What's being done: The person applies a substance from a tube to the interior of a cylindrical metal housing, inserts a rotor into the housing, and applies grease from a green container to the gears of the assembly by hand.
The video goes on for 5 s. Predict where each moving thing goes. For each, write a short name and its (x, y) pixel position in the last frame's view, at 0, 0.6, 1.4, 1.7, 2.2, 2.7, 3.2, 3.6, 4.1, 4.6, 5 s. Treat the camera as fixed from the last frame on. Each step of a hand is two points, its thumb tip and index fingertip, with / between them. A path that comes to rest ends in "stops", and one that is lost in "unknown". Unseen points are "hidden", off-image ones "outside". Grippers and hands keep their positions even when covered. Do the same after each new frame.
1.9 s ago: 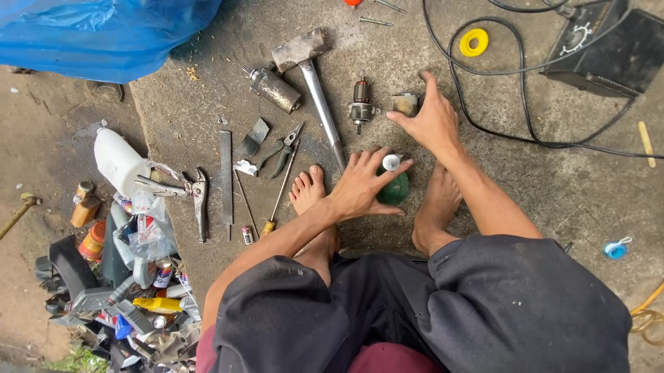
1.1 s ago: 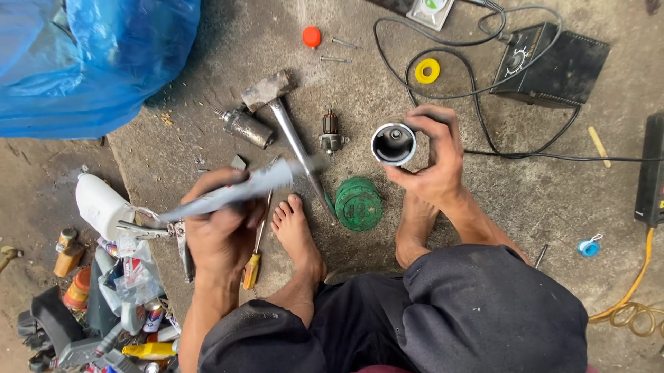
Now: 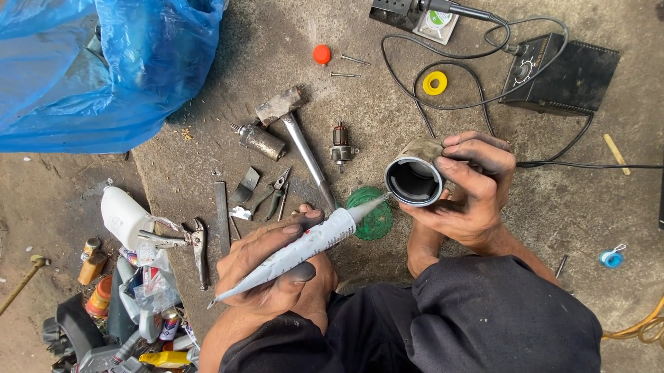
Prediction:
white squeeze tube with nozzle: (301, 249) (303, 250) (301, 254) (300, 251) (274, 174) (267, 176) (274, 187) (288, 183) (263, 167) (298, 224) (312, 242)
cylindrical metal housing: (416, 176) (416, 176) (413, 180) (413, 179) (397, 125) (396, 127) (394, 129) (394, 129) (394, 129) (391, 134) (399, 155)
left hand: (306, 275)/(295, 231) (302, 281)/(294, 235) (306, 277)/(298, 237) (302, 275)/(294, 236) (253, 161)/(269, 178) (253, 174)/(270, 173) (264, 188)/(276, 172) (277, 179)/(294, 188) (266, 160)/(259, 147) (297, 233)/(298, 197) (314, 267)/(313, 218)
right hand: (396, 196)/(448, 167) (394, 193)/(447, 169) (395, 192)/(442, 174) (396, 190)/(442, 174) (386, 145)/(405, 108) (386, 145)/(383, 130) (390, 215)/(382, 197) (386, 220)/(383, 199) (391, 137)/(409, 105) (382, 150)/(407, 110) (387, 183)/(429, 135)

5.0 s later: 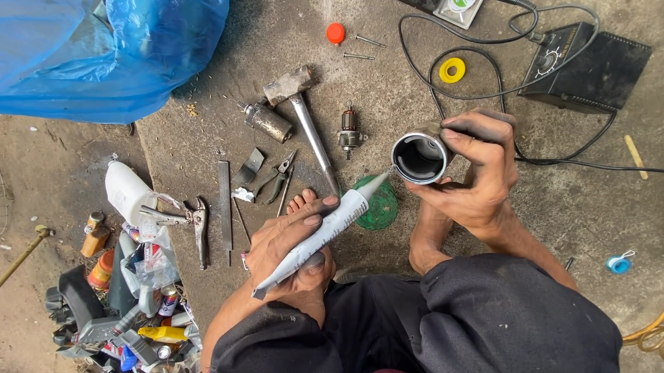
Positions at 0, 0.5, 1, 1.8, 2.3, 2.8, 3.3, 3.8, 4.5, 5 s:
white squeeze tube with nozzle: (320, 237) (324, 244) (321, 242) (317, 236) (318, 239) (319, 243) (322, 247) (323, 251) (330, 254) (328, 252)
left hand: (320, 263)/(322, 213) (328, 266)/(324, 230) (325, 265)/(325, 225) (318, 236)/(319, 202) (321, 259)/(320, 221) (323, 268)/(321, 227) (326, 270)/(326, 232) (326, 274)/(327, 236) (329, 270)/(332, 239) (324, 268)/(329, 233)

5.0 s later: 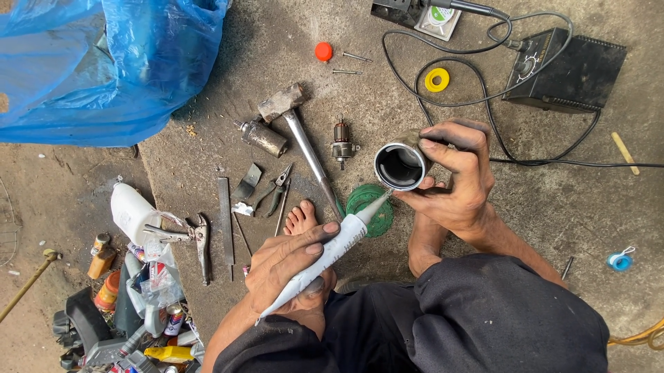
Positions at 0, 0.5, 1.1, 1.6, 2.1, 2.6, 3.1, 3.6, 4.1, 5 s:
white squeeze tube with nozzle: (320, 262) (325, 264) (299, 257) (292, 242) (293, 237) (296, 240) (298, 240) (295, 244) (297, 243) (248, 212)
cylindrical metal housing: (402, 165) (402, 164) (399, 168) (388, 187) (387, 188) (388, 188) (389, 187) (392, 187) (394, 185) (401, 160)
left hand: (315, 278)/(320, 243) (322, 280)/(328, 251) (287, 280)/(291, 246) (288, 269)/(280, 235) (293, 261)/(287, 226) (297, 264)/(288, 232) (299, 264)/(293, 232) (295, 266)/(289, 236) (307, 267)/(297, 233) (238, 223)/(239, 198)
right hand: (389, 182)/(429, 146) (392, 179)/(430, 145) (392, 180)/(421, 142) (383, 199)/(404, 164) (382, 205)/(402, 168) (383, 204)/(403, 168) (384, 204)/(405, 166) (385, 208)/(408, 164) (384, 210)/(411, 163) (388, 181)/(421, 131)

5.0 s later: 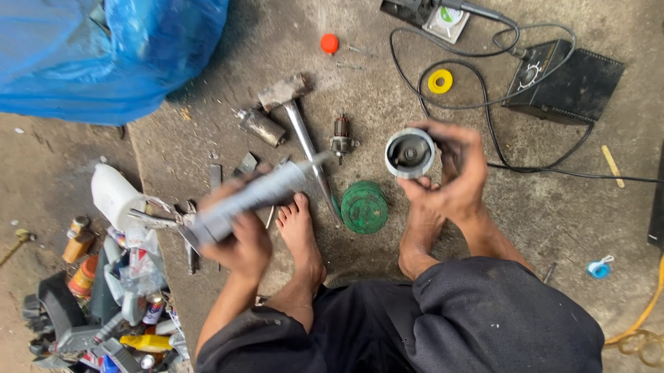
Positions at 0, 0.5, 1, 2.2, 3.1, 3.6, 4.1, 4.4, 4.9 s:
white squeeze tube with nozzle: (254, 197) (242, 190) (223, 183) (287, 142) (299, 161) (292, 173) (202, 143) (143, 214) (254, 271)
cylindrical metal housing: (411, 153) (388, 143) (391, 132) hidden hidden hidden hidden hidden hidden
copper-wound rotor assembly: (341, 139) (341, 139) (341, 139) (366, 114) (367, 125) (375, 135) (381, 121) (378, 128) (353, 155)
left hand: (244, 207)/(244, 182) (225, 191)/(235, 194) (199, 190)/(216, 186) (334, 144)/(320, 104) (354, 163)/(328, 113) (353, 174)/(328, 125) (221, 146)/(229, 117) (80, 248)/(105, 166) (224, 310)/(219, 265)
right hand: (395, 175)/(434, 126) (380, 156)/(393, 131) (336, 153)/(363, 122) (363, 152)/(393, 82) (376, 166)/(399, 95) (383, 176)/(406, 104) (382, 162)/(411, 97) (376, 160)/(411, 102) (359, 192)/(385, 132)

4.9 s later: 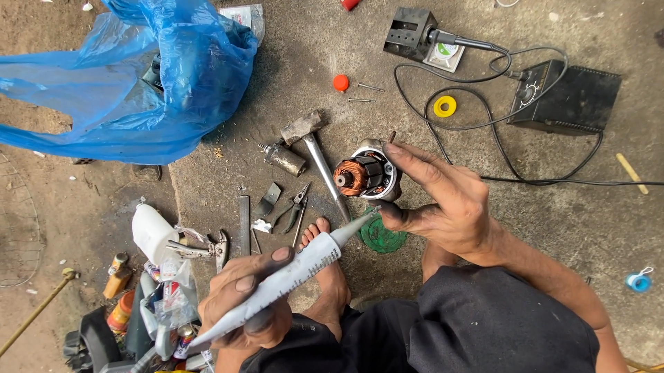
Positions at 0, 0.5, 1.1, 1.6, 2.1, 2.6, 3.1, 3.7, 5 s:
white squeeze tube with nozzle: (280, 284) (279, 276) (289, 286) (296, 296) (302, 294) (303, 297) (305, 291) (236, 254) (288, 254)
copper-wound rotor assembly: (368, 174) (369, 182) (371, 180) (371, 181) (370, 180) (372, 181) (371, 180) (391, 166) (418, 180)
left hand: (254, 321)/(248, 279) (257, 310)/(252, 270) (269, 324)/(263, 285) (277, 339)/(269, 300) (290, 333)/(282, 301) (289, 332)/(282, 302) (293, 324)/(285, 297) (211, 284)/(208, 248) (280, 276)/(281, 240)
right hand: (376, 209)/(396, 150) (376, 212)/(394, 159) (379, 213)/(396, 157) (380, 215)/(396, 159) (382, 222)/(396, 160) (381, 220)/(396, 160) (382, 221)/(396, 159) (411, 202)/(406, 142) (422, 215)/(426, 149)

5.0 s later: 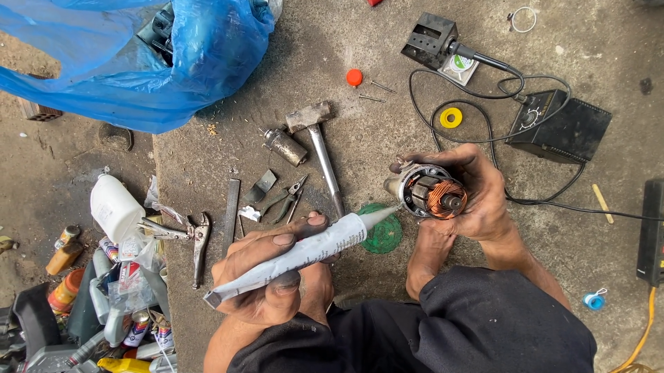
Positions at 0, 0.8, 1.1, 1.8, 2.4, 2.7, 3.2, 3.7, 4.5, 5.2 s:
white squeeze tube with nozzle: (299, 255) (298, 261) (295, 259) (292, 255) (295, 257) (297, 261) (297, 261) (305, 270) (305, 289) (255, 172)
copper-wound rotor assembly: (425, 192) (428, 193) (429, 192) (432, 198) (433, 199) (433, 200) (434, 203) (435, 206) (435, 215) (444, 188)
left hand: (290, 278)/(291, 239) (285, 278)/(287, 246) (283, 275)/(286, 243) (281, 276)/(282, 241) (282, 275)/(286, 242) (283, 279)/(285, 245) (283, 281)/(285, 246) (291, 294)/(292, 260) (288, 315)/(295, 278) (233, 164)/(234, 164)
right hand: (425, 227)/(435, 163) (433, 228)/(431, 166) (434, 228)/(428, 169) (438, 230)/(424, 170) (444, 236)/(429, 169) (449, 239)/(429, 168) (456, 243)/(430, 170) (462, 246)/(432, 173) (458, 249)/(437, 185) (430, 219)/(456, 168)

